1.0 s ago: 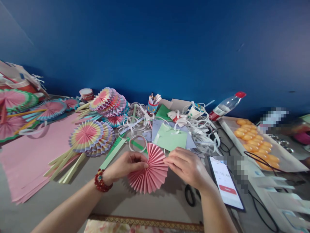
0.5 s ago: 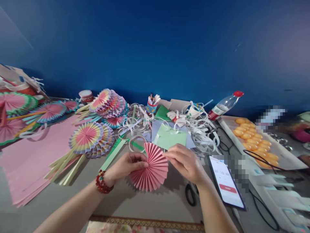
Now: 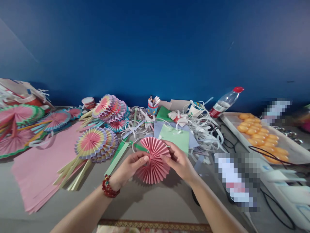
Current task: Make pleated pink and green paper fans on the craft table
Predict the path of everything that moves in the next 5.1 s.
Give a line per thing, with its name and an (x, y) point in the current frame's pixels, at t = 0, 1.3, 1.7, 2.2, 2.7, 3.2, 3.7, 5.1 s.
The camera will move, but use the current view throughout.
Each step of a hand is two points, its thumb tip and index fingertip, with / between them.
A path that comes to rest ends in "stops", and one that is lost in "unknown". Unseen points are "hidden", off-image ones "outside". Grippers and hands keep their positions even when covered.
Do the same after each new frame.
pink and green pleated paper fan: (152, 160) (149, 155) (152, 159) (150, 165) (153, 157) (161, 164) (159, 176) (154, 180)
roll of white double-sided tape: (139, 146) (139, 146) (139, 146) (139, 146) (139, 146) (139, 146) (139, 146) (147, 138)
left hand: (150, 157)/(151, 158) (135, 142)/(154, 152) (140, 147)/(153, 154) (146, 150)/(158, 160) (139, 144)/(149, 144) (150, 175)/(153, 162) (151, 193)/(147, 181) (151, 149)/(153, 146)
right hand: (162, 154)/(160, 142) (166, 153)/(165, 148) (171, 154)/(167, 137) (166, 155)/(163, 146) (169, 157)/(176, 157) (173, 170)/(181, 171) (168, 188)/(174, 178) (160, 147)/(160, 142)

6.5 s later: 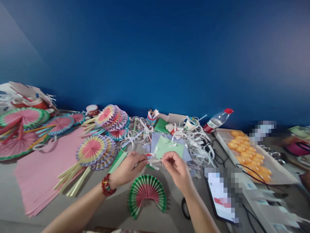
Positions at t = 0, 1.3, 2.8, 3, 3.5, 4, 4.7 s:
pink and green pleated paper fan: (147, 192) (147, 192) (151, 189) (152, 187) (158, 170) (157, 176) (160, 183)
roll of white double-sided tape: (147, 158) (139, 156) (136, 160) stops
short strip of white tape: (156, 161) (188, 164) (165, 148) (165, 146) (184, 142) (182, 147) (175, 143)
left hand: (149, 160)/(146, 169) (136, 162)/(139, 164) (154, 203)/(159, 167) (156, 199)/(162, 165) (151, 186)/(159, 191) (150, 169)/(154, 170) (154, 192)/(158, 190)
right hand: (164, 160)/(164, 162) (195, 171)/(201, 174) (163, 182)/(165, 153) (162, 182)/(166, 151) (170, 178)/(183, 152) (164, 192)/(180, 161) (159, 192)/(174, 155)

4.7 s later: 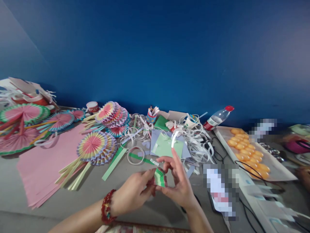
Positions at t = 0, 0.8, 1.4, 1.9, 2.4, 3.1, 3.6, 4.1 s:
pink and green pleated paper fan: (159, 177) (157, 177) (155, 177) (152, 174) (151, 170) (150, 168) (147, 168) (147, 172)
short strip of white tape: (174, 138) (162, 141) (170, 139) (167, 138) (163, 140) (163, 139) (157, 156) (149, 178)
left hand: (153, 186)/(158, 185) (158, 185)/(152, 187) (160, 186)/(160, 177) (153, 165)/(159, 176) (153, 165)/(159, 170) (152, 166)/(152, 175) (150, 163)/(151, 171) (152, 167)/(149, 175)
right hand: (158, 185)/(174, 151) (163, 184)/(165, 150) (161, 175)/(171, 149) (159, 167)/(167, 145) (157, 168)/(163, 146) (155, 166)/(163, 144) (171, 168)/(172, 170) (153, 169)/(156, 171)

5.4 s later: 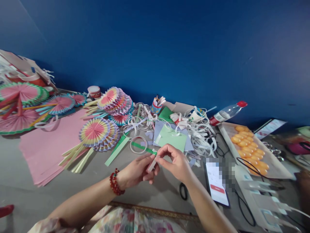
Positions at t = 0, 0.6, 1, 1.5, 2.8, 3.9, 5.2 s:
pink and green pleated paper fan: (152, 162) (151, 163) (151, 161) (153, 159) (156, 160) (151, 180) (152, 177)
roll of white double-sided tape: (139, 145) (139, 145) (139, 145) (139, 145) (139, 145) (142, 146) (149, 149)
short strip of white tape: (153, 165) (151, 165) (151, 165) (153, 157) (154, 161) hidden hidden
left hand: (156, 154)/(158, 168) (155, 153)/(158, 168) (154, 154)/(158, 163) (159, 160)/(157, 164) (159, 167)/(163, 160) (140, 154)/(142, 154) (146, 158)/(150, 158)
right hand: (157, 157)/(159, 156) (158, 156)/(158, 156) (159, 157)/(158, 157) (160, 157)/(158, 160) (159, 157)/(157, 151) (152, 178)/(150, 156) (162, 156)/(161, 159)

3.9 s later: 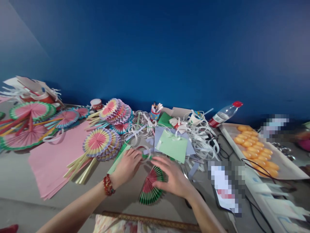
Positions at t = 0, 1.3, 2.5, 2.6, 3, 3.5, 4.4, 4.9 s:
pink and green pleated paper fan: (152, 186) (152, 183) (152, 183) (152, 183) (152, 183) (152, 183) (157, 188) (162, 184)
roll of white double-sided tape: (143, 153) (148, 154) (147, 150) (148, 152) (150, 152) (147, 147) stops
short strip of white tape: hidden hidden hidden hidden (156, 160) (186, 150) (167, 159) (171, 155)
left hand: (141, 161)/(143, 161) (145, 164)/(150, 163) (145, 158)/(150, 157) (144, 158)/(150, 157) (145, 157)/(150, 157) (142, 156)/(150, 149) (150, 183)/(155, 182) (150, 184)/(160, 183)
right hand: (153, 185)/(150, 162) (161, 161)/(161, 164) (161, 164)/(160, 165) (161, 164)/(160, 165) (162, 165)/(162, 166) (189, 166)/(189, 158) (168, 181)/(168, 165) (170, 177)/(173, 163)

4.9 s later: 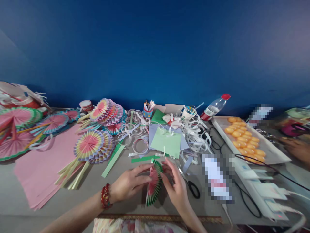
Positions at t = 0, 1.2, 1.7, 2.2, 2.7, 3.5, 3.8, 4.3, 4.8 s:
pink and green pleated paper fan: (154, 182) (159, 161) (157, 162) (155, 160) (150, 164) (145, 173) (145, 173) (143, 171) (142, 171)
short strip of white tape: (164, 152) (171, 138) (175, 139) (186, 139) (178, 142) (163, 140) (164, 138) (149, 178) (147, 177)
left hand: (144, 182)/(153, 180) (149, 174)/(156, 161) (147, 172)/(157, 164) (147, 169)/(144, 156) (146, 160)/(149, 156) (150, 170)/(154, 162) (150, 169)/(153, 162) (150, 170)/(152, 162) (149, 168)/(151, 164)
right hand: (164, 174)/(166, 160) (163, 167)/(173, 148) (164, 173)/(176, 147) (170, 162)/(185, 148) (164, 167)/(176, 152) (154, 166)/(163, 147) (157, 164)/(165, 146) (154, 168)/(155, 173) (150, 168)/(153, 171)

